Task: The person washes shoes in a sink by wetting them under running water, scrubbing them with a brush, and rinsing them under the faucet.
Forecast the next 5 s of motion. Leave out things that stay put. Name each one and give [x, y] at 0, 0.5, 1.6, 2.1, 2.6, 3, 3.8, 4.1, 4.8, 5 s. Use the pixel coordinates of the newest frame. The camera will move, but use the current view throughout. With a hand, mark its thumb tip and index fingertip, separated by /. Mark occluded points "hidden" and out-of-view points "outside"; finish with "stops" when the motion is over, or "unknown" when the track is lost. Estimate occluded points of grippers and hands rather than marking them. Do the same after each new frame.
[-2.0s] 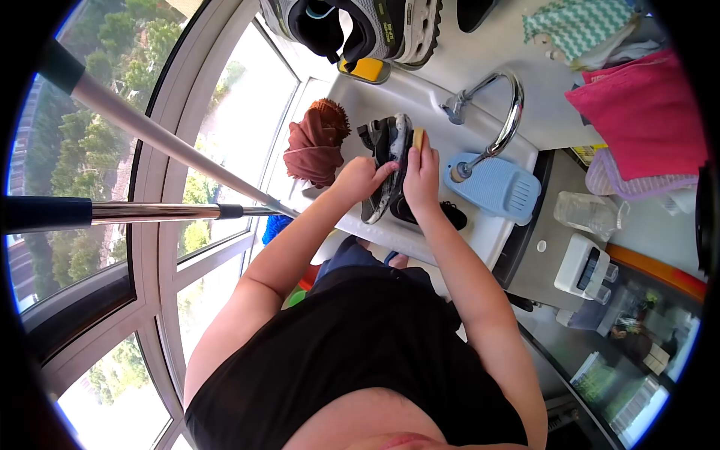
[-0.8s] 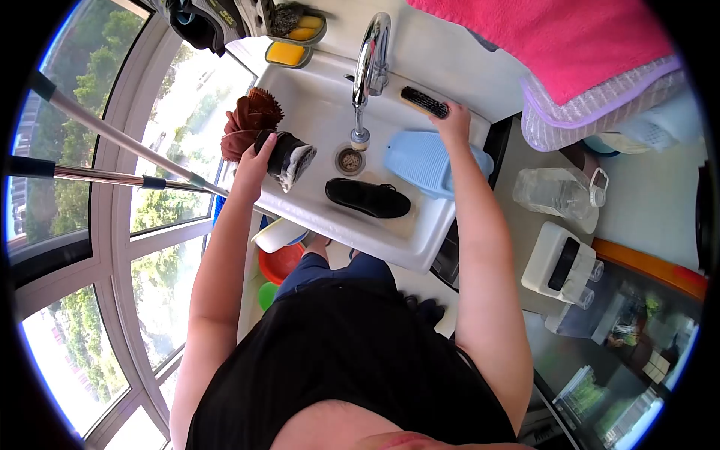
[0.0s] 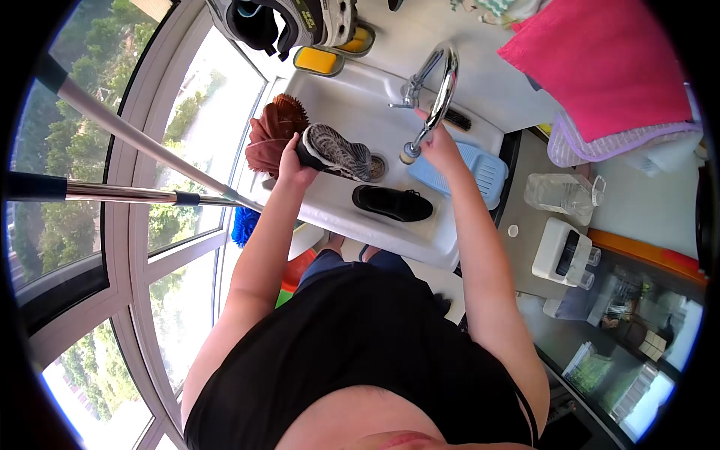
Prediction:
black lace-up shoe: [335, 154] [330, 147] [371, 157] [347, 151] [355, 165] [372, 175] [354, 143] [353, 133] [350, 136] [349, 137]
left hand: [299, 130]/[316, 125] [299, 128]/[312, 122] [340, 137]/[356, 150] [326, 137]/[333, 140] [339, 142]/[350, 148] [353, 137]/[368, 148] [353, 139]/[369, 137] [354, 131]/[370, 130] [342, 128]/[355, 125] [350, 133]/[350, 126]
right hand: [420, 139]/[417, 109] [361, 143]/[377, 124] [404, 154]/[404, 153] [381, 148]/[376, 148] [366, 171]/[375, 158] [386, 188]/[395, 172] [363, 181]/[380, 157] [357, 166]/[375, 150] [388, 144]/[380, 143] [394, 148]/[396, 142]

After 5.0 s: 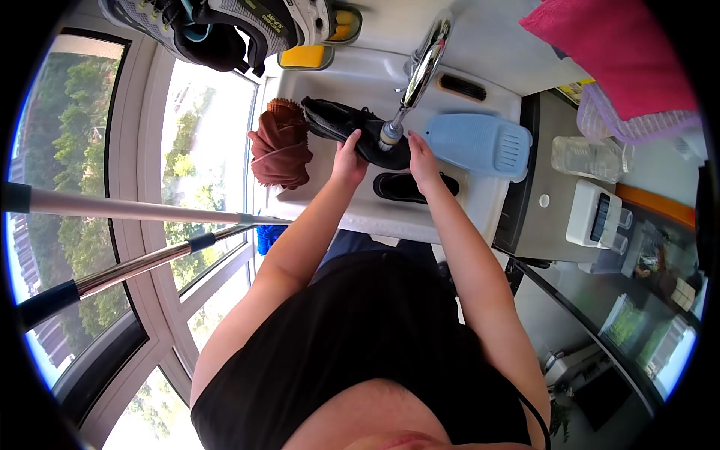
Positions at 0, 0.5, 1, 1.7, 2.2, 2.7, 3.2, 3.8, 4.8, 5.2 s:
black lace-up shoe: [357, 132] [355, 123] [352, 126] [406, 153] [407, 154] [381, 153] [386, 156] [390, 159] [374, 141] [382, 149]
left hand: [357, 128]/[356, 119] [359, 125]/[351, 113] [353, 129]/[348, 116] [362, 142]/[357, 135] [360, 143]/[360, 139] [350, 141]/[346, 141] [371, 139]/[358, 139] [370, 148]/[355, 124] [355, 220]/[319, 178] [352, 235]/[317, 198]
right hand: [408, 135]/[409, 126] [409, 141]/[402, 138] [401, 139]/[392, 136] [444, 157]/[444, 146] [444, 153]/[443, 145] [381, 169]/[373, 164] [417, 160]/[414, 160] [411, 156]/[410, 151] [402, 145]/[403, 145] [409, 151]/[408, 152]

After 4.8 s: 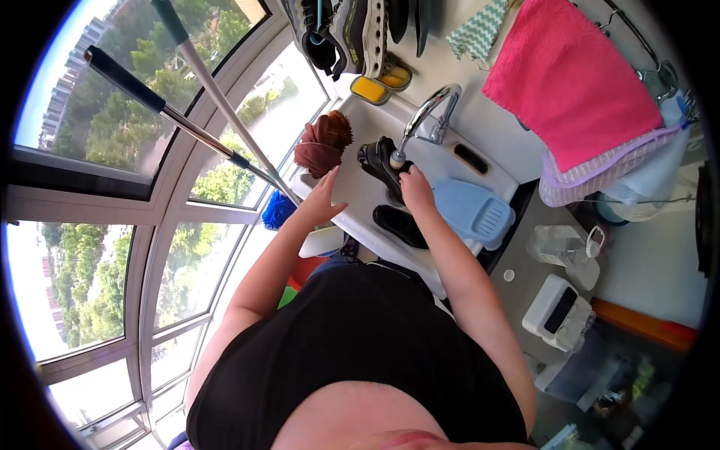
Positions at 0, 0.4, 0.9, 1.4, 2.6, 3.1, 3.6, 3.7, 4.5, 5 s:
black lace-up shoe: [385, 165] [388, 173] [383, 184] [381, 176] [391, 183] [406, 185] [412, 183] [405, 181] [381, 176] [384, 174]
left hand: [345, 203]/[337, 163] [338, 213]/[329, 175] [338, 225]/[332, 188] [331, 226]/[325, 191] [374, 183]/[384, 165] [382, 187]/[377, 173] [388, 187]/[378, 173] [382, 185]/[375, 171] [371, 166]/[376, 159] [371, 169]/[371, 151]

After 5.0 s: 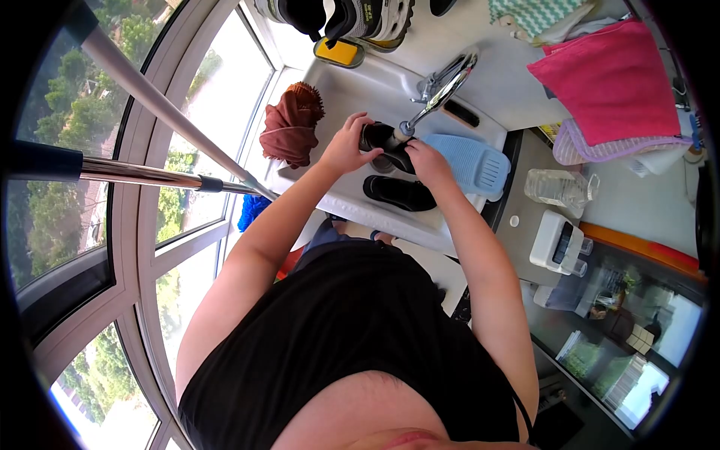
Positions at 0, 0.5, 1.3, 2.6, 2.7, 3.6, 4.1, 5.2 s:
black lace-up shoe: [389, 147] [382, 147] [402, 151] [379, 148] [380, 149] [391, 142] [369, 139] [412, 154]
left hand: [377, 146]/[372, 124] [354, 122]/[369, 154] [376, 125]/[385, 137] [364, 120]/[368, 141] [363, 122]/[367, 144] [363, 128]/[367, 133] [359, 146]/[354, 118] [383, 165]/[389, 132]
right hand: [412, 153]/[407, 146] [408, 153]/[405, 148] [413, 157]/[412, 154] [405, 145]/[400, 155] [404, 147]/[400, 155] [395, 175]/[399, 167] [413, 146]/[394, 155] [435, 148]/[435, 146]

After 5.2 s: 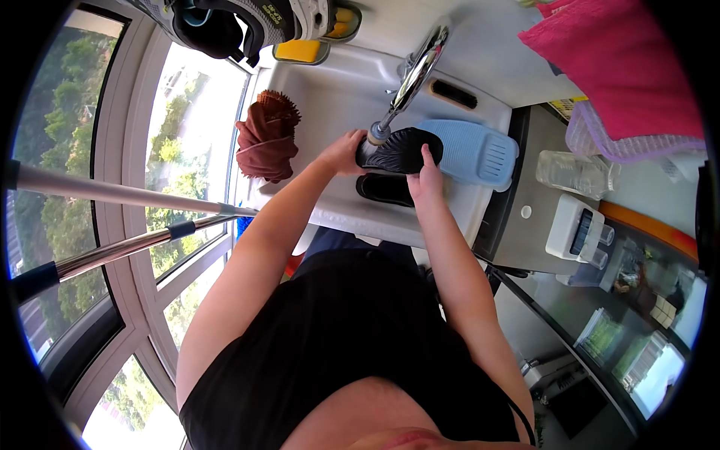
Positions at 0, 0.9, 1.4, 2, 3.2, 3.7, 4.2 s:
black lace-up shoe: [399, 152] [370, 154] [371, 154] [355, 146] [347, 149] [348, 145] [344, 142]
left hand: [368, 168]/[370, 130] [342, 163]/[343, 132] [335, 139]/[332, 151] [350, 141]/[359, 139] [329, 155]/[316, 99] [339, 149]/[331, 127] [329, 151]/[319, 119]
right hand: [425, 143]/[426, 138] [393, 129]/[401, 139] [370, 172]/[379, 158] [397, 118]/[399, 112] [382, 164]/[382, 132] [372, 140]/[380, 116] [380, 148]/[372, 121]

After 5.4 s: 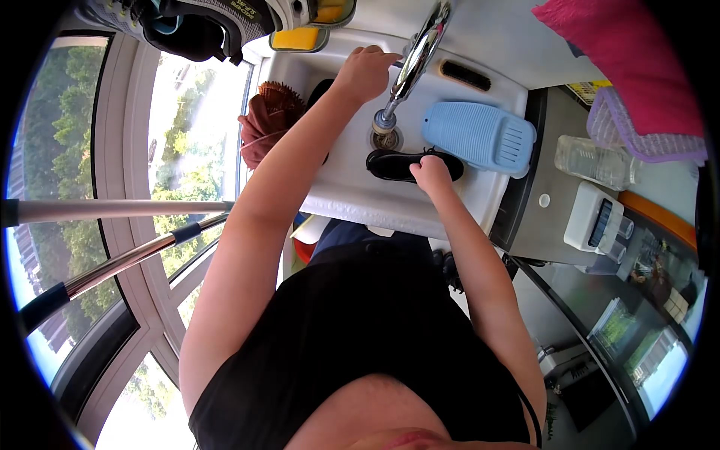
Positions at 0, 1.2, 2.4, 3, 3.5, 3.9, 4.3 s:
black lace-up shoe: [413, 166] [382, 155] [363, 138] [345, 141] [350, 148] [367, 153] [381, 137]
left hand: [379, 67]/[400, 45] [357, 134]/[351, 133] [353, 154]/[327, 126] [332, 156]/[303, 129] [341, 161]/[315, 130] [369, 157]/[345, 125] [340, 120]/[348, 125]
right hand: [413, 163]/[423, 167] [399, 152]/[408, 157] [412, 122]/[390, 126] [413, 135]/[398, 137] [345, 153]/[355, 127] [380, 132]/[386, 120] [399, 144]/[419, 126]

